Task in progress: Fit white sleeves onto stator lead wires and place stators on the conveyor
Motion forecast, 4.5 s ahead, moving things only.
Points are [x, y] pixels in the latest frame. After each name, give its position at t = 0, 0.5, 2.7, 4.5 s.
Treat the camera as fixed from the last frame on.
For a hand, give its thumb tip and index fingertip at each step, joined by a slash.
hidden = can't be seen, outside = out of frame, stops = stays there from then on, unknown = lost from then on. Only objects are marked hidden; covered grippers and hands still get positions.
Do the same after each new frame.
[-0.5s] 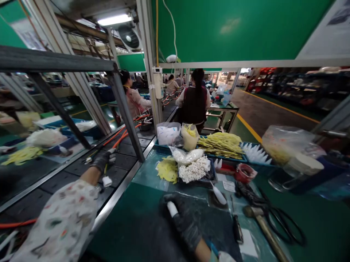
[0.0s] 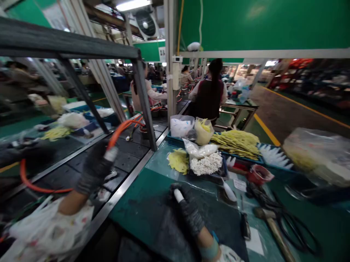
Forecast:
stator with orange cable and white sleeves: [148, 132] [137, 148] [159, 203] [158, 201]
right hand: [174, 188]/[170, 188] [157, 195]/[155, 191] [171, 211]/[167, 214] [177, 191]/[167, 184]

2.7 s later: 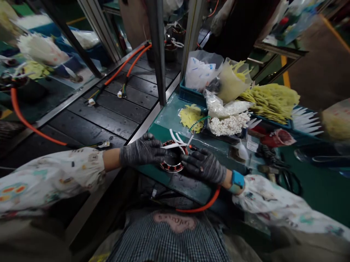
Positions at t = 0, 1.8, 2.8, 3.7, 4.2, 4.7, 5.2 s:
stator with orange cable and white sleeves: [172, 157] [173, 157] [175, 158] [171, 157] [171, 163] [174, 173] [181, 174]
left hand: [159, 157]/[163, 161] [169, 117]/[172, 123] [166, 148]/[178, 138] [164, 180]/[168, 178] [167, 161]/[176, 144] [173, 192]/[178, 158] [178, 182]/[185, 155]
right hand: [185, 164]/[180, 166] [193, 150]/[182, 142] [202, 150]/[191, 146] [169, 163]/[164, 156] [166, 170]/[162, 166] [169, 190]/[167, 184] [186, 179]/[180, 171]

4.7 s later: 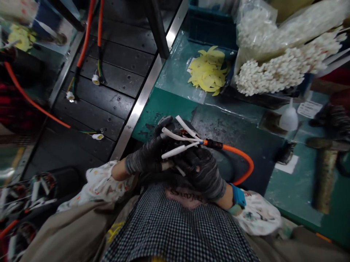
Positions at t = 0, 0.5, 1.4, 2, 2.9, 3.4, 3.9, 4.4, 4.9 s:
stator with orange cable and white sleeves: [178, 148] [186, 149] [192, 146] [200, 142] [183, 122] [182, 122] [185, 125] stops
thin white cable tie: hidden hidden hidden hidden hidden hidden hidden [202, 152] [183, 122]
left hand: [177, 167]/[180, 131] [183, 157]/[189, 128] [195, 158]/[186, 127] [200, 155]/[207, 127] [176, 132]/[187, 131] [167, 141]/[183, 138] [186, 140]/[187, 136] [189, 138]/[187, 137] [191, 139]/[193, 135]
right hand: [174, 163]/[172, 158] [193, 154]/[185, 145] [197, 155]/[196, 147] [206, 150]/[206, 134] [198, 117]/[192, 117] [265, 95]/[267, 92] unknown

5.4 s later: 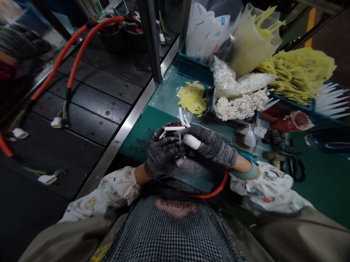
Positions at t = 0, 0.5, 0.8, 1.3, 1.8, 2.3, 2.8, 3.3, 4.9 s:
thin white cable tie: [180, 140] [186, 137] [183, 154] [188, 143] [189, 145] [186, 156] [196, 150] [198, 134] [200, 126]
left hand: [182, 154]/[184, 151] [182, 154]/[183, 152] [182, 152]/[185, 149] [183, 155]/[185, 150] [183, 154]/[186, 150] [168, 151]/[177, 150] [155, 150]/[167, 153] [172, 148]/[171, 150] [176, 150]/[180, 145]
right hand: [182, 137]/[177, 142] [184, 154]/[182, 152] [178, 146]/[177, 144] [185, 158]/[179, 154] [182, 164]/[177, 166] [182, 131]/[184, 116] [194, 124]/[194, 112] [219, 111]/[220, 110] unknown

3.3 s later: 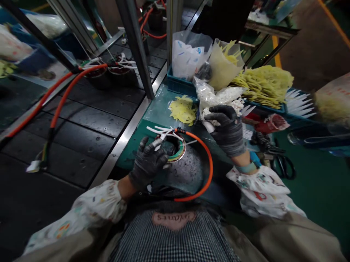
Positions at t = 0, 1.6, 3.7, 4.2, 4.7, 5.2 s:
stator with orange cable and white sleeves: [170, 148] [169, 150] [171, 145] [176, 161] [182, 159] [190, 157]
small white glue bottle: [236, 140] [236, 140] [242, 141] [191, 177] [192, 179] [208, 169]
thin white cable tie: [191, 142] [191, 134] [185, 136] [202, 170] hidden hidden
thin white cable tie: hidden hidden [171, 161] [181, 188] [189, 185] [199, 182]
left hand: [167, 158]/[167, 159] [171, 159]/[174, 154] [166, 138]/[169, 127] [169, 161]/[166, 139] unknown

